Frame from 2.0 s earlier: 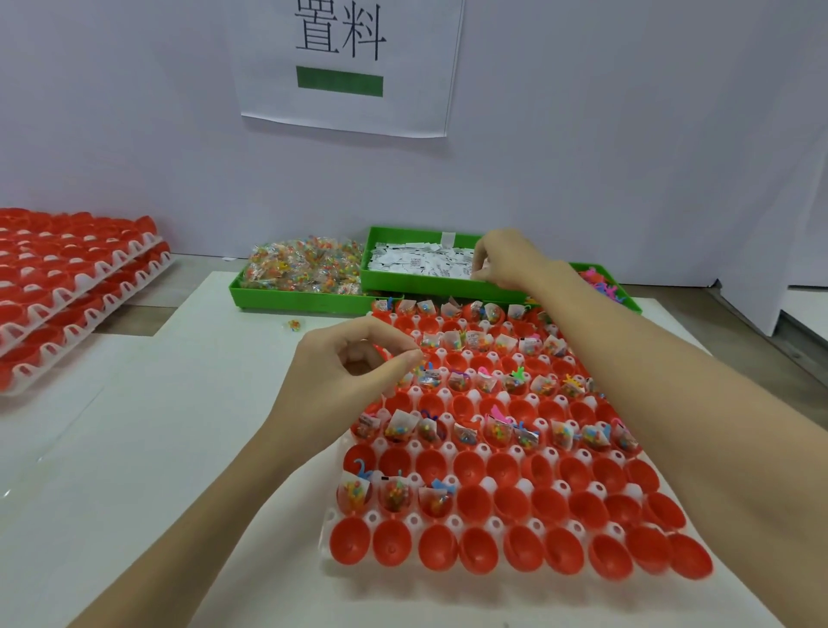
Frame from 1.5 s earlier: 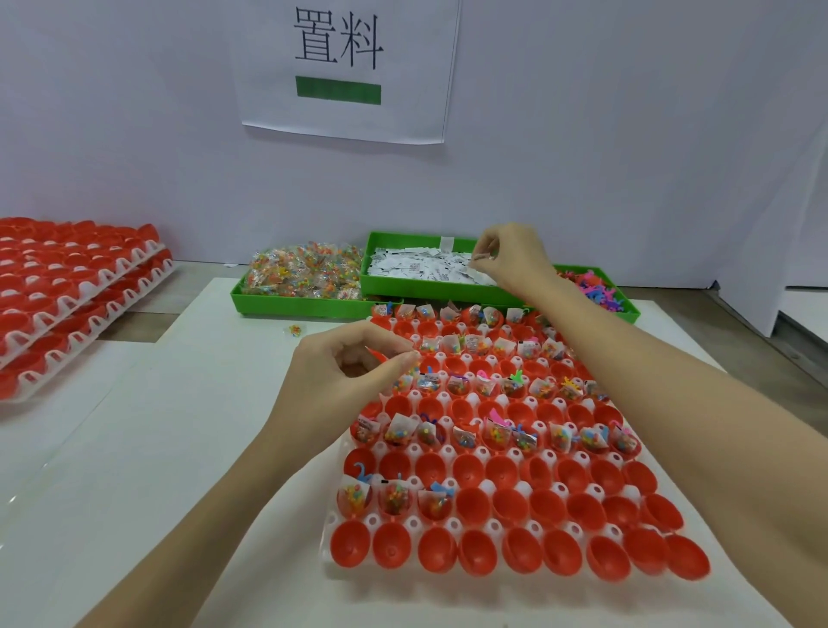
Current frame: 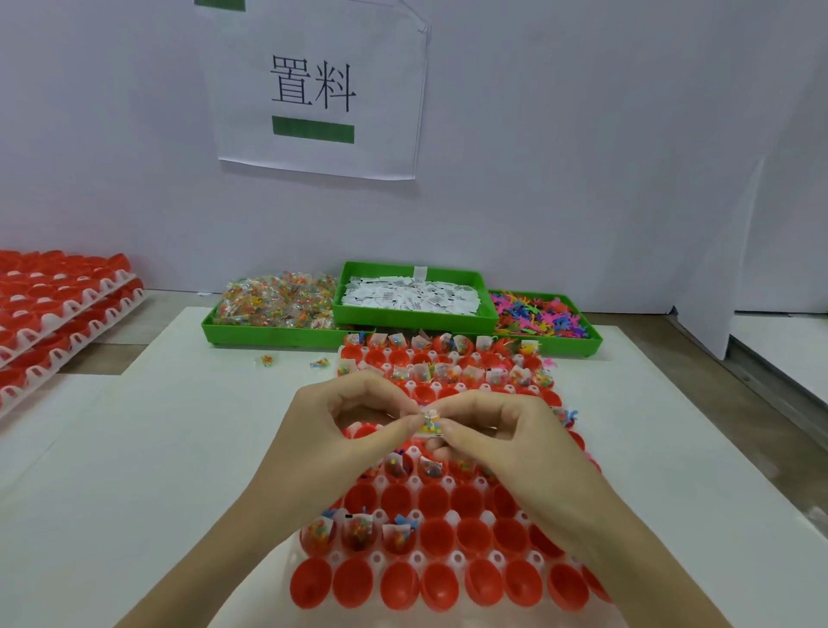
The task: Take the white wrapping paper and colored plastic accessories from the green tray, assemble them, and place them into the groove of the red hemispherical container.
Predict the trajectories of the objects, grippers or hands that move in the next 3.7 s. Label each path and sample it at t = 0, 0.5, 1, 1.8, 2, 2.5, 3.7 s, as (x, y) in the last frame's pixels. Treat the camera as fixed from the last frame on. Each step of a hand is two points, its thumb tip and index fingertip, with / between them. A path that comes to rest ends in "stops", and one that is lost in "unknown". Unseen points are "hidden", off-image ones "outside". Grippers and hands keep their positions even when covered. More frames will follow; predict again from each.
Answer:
clear packet of colorful beads: (430, 426) (404, 405) (395, 401) (392, 400) (389, 397) (387, 396) (432, 432)
white paper slip: (430, 417) (405, 409) (391, 407) (392, 395) (390, 393) (387, 391) (431, 423)
blue plastic toy: hidden hidden hidden (566, 301) (569, 304) (579, 311) (442, 413)
left hand: (418, 420)/(416, 412) (391, 401)/(399, 384) (380, 396)/(390, 380) (381, 395)/(391, 381) (377, 393)/(387, 379) (377, 390)/(386, 374) (430, 434)/(426, 419)
right hand: (445, 424)/(426, 416) (572, 312)/(552, 298) (577, 324)/(562, 316) (575, 309)/(567, 295) (576, 315)/(576, 319) (593, 305)/(578, 302) (442, 437)/(444, 416)

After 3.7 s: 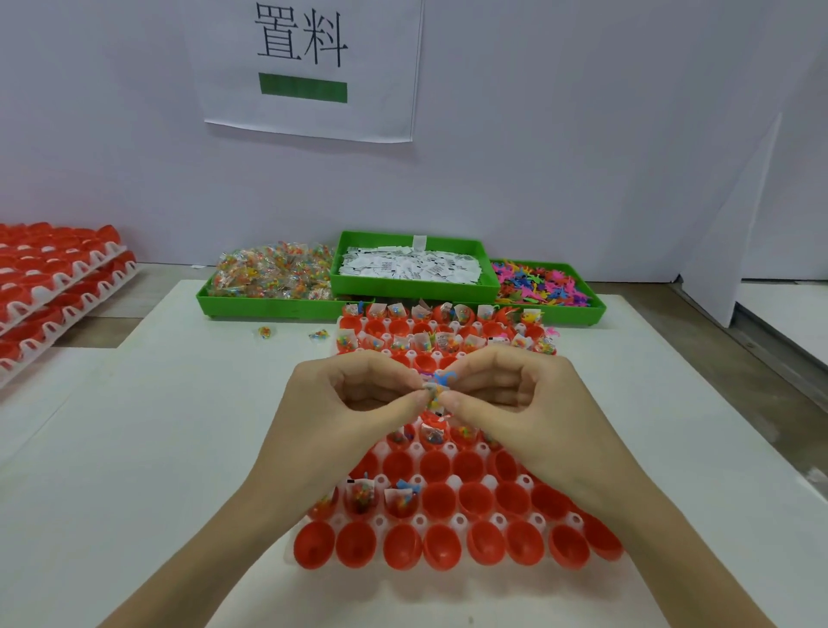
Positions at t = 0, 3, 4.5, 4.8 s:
clear packet of colorful beads: (433, 396) (439, 498) stops
blue plastic toy: (444, 378) (435, 485) stops
clear packet of colorful beads: hidden hidden (295, 255) (357, 312)
left hand: (432, 399)/(427, 384) (428, 426)/(418, 431) (294, 263)/(290, 255) (356, 313)/(350, 302)
right hand: (443, 403)/(446, 382) (451, 411)/(446, 425) (489, 365)/(474, 379) (496, 357)/(484, 371)

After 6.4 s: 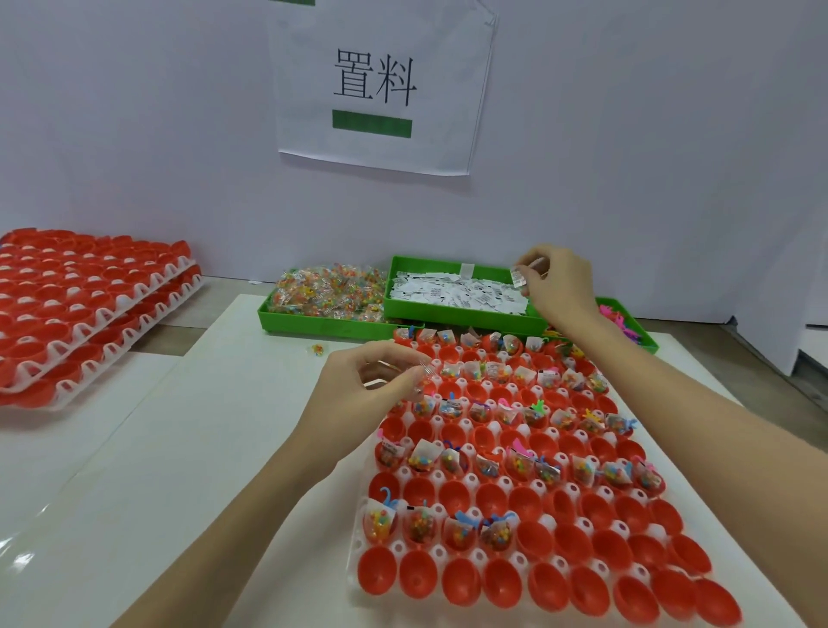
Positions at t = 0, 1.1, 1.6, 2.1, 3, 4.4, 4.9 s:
clear packet of colorful beads: (430, 369) (468, 404) (460, 401) (457, 402) (458, 401) (536, 487) (548, 525)
white paper slip: (517, 276) (459, 400) (451, 396) (448, 395) (449, 396) (543, 485) (553, 514)
blue plastic toy: hidden hidden hidden hidden hidden (536, 465) (556, 500)
left hand: (419, 368)/(426, 365) (472, 411)/(474, 396) (462, 406)/(465, 395) (457, 404)/(462, 393) (459, 407)/(461, 394) (538, 487)/(528, 470) unknown
right hand: (524, 266)/(519, 269) (533, 354)/(515, 356) (635, 325)/(605, 317) (623, 329)/(620, 329) (618, 321)/(620, 312) (547, 464)/(538, 458) (558, 523)/(552, 502)

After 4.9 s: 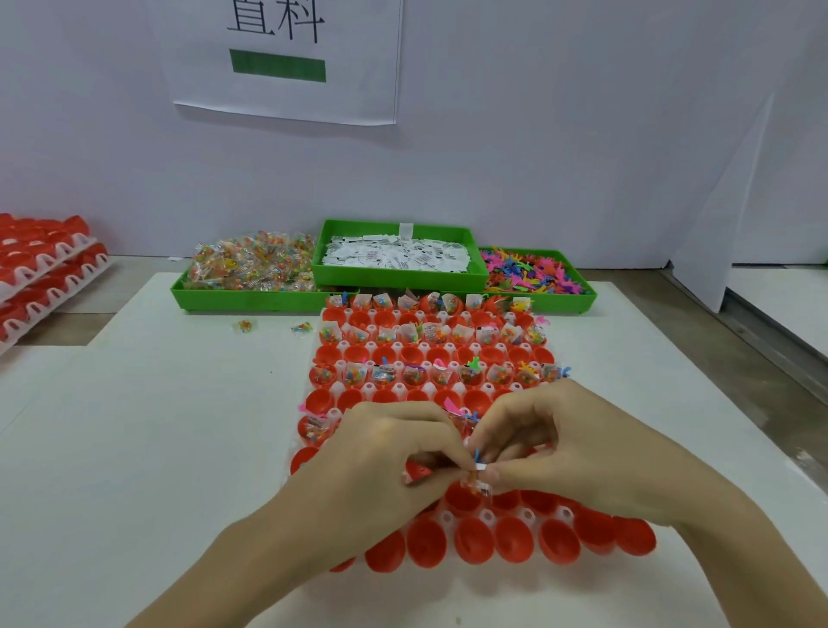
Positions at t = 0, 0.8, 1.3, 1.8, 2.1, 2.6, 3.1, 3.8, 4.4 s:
clear packet of colorful beads: (475, 480) (467, 494) (461, 497) stops
white paper slip: (480, 469) (470, 488) stops
blue plastic toy: (477, 456) hidden hidden hidden (460, 481) stops
clear packet of colorful beads: hidden hidden hidden hidden hidden hidden hidden (275, 242) (373, 364)
right hand: (479, 478)/(472, 459) (472, 499)/(476, 491) (471, 483)/(472, 486) (487, 399)/(486, 419) (499, 363)/(488, 384) (503, 357)/(495, 378) (503, 357)/(495, 379) (510, 354)/(503, 373) (516, 324)/(499, 319)

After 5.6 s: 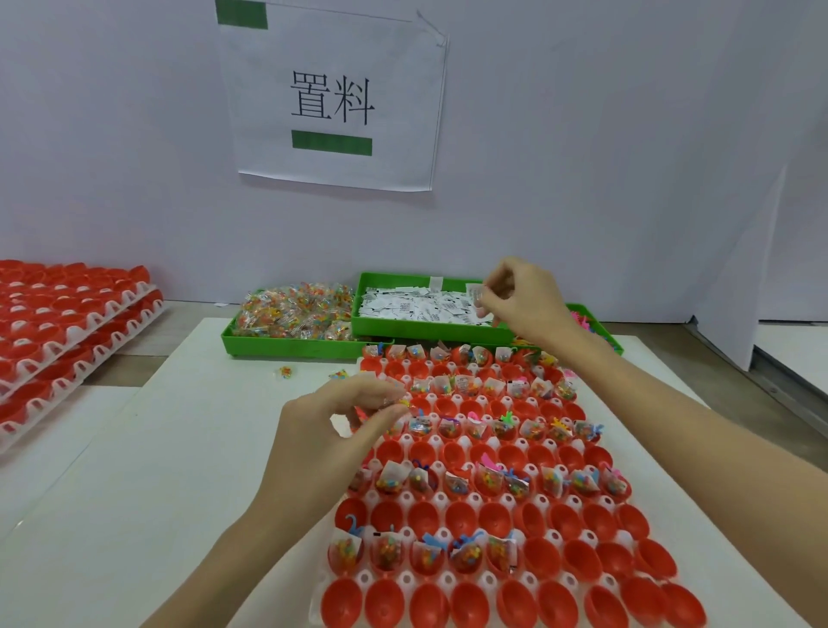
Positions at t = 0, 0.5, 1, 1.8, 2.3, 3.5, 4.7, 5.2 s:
clear packet of colorful beads: (404, 404) (453, 452) (468, 475) (436, 439) (431, 437) (483, 485) (547, 555) (553, 558)
white paper slip: (475, 294) (451, 442) (456, 456) (433, 434) (430, 433) (481, 480) hidden hidden
pink plastic toy: hidden hidden hidden hidden (590, 328) (490, 466) (554, 543) hidden
left hand: (403, 411)/(402, 398) (442, 451)/(449, 442) (460, 470)/(467, 437) (427, 446)/(424, 434) (424, 440)/(421, 430) (473, 484)/(472, 477) (557, 552)/(546, 518) unknown
right hand: (482, 290)/(488, 291) (461, 437)/(444, 434) (465, 446)/(466, 418) (598, 331)/(582, 317) (590, 331)/(591, 327) (494, 473)/(495, 456) (554, 552)/(557, 547) (557, 541)/(552, 549)

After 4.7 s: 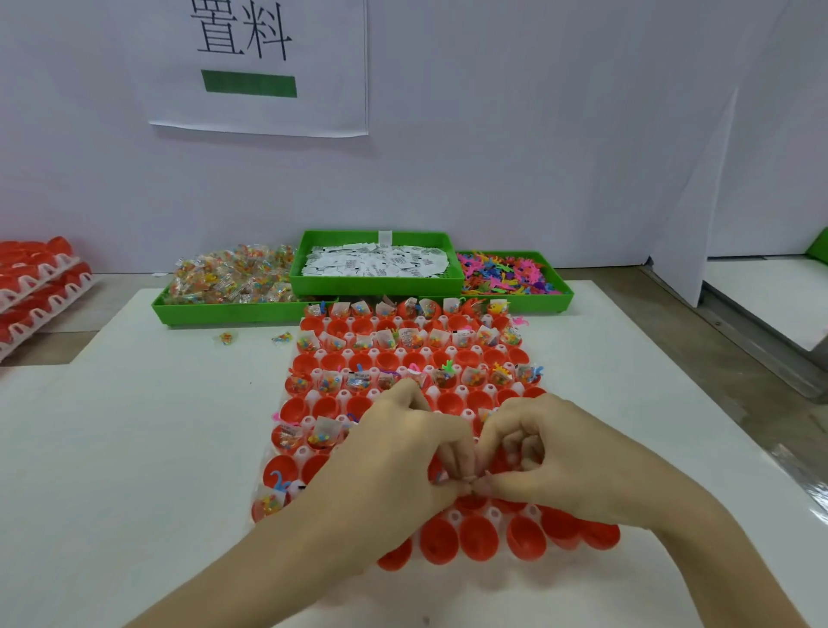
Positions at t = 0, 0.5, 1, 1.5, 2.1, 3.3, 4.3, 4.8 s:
clear packet of colorful beads: hidden hidden hidden hidden hidden (337, 355) (321, 364) (323, 365)
right hand: (476, 488)/(475, 484) (480, 478)/(471, 485) (475, 474)/(471, 475) (485, 375)/(469, 400) (489, 365)/(473, 390) (486, 352)/(469, 345) (419, 270)/(421, 270) (414, 264)/(420, 261)

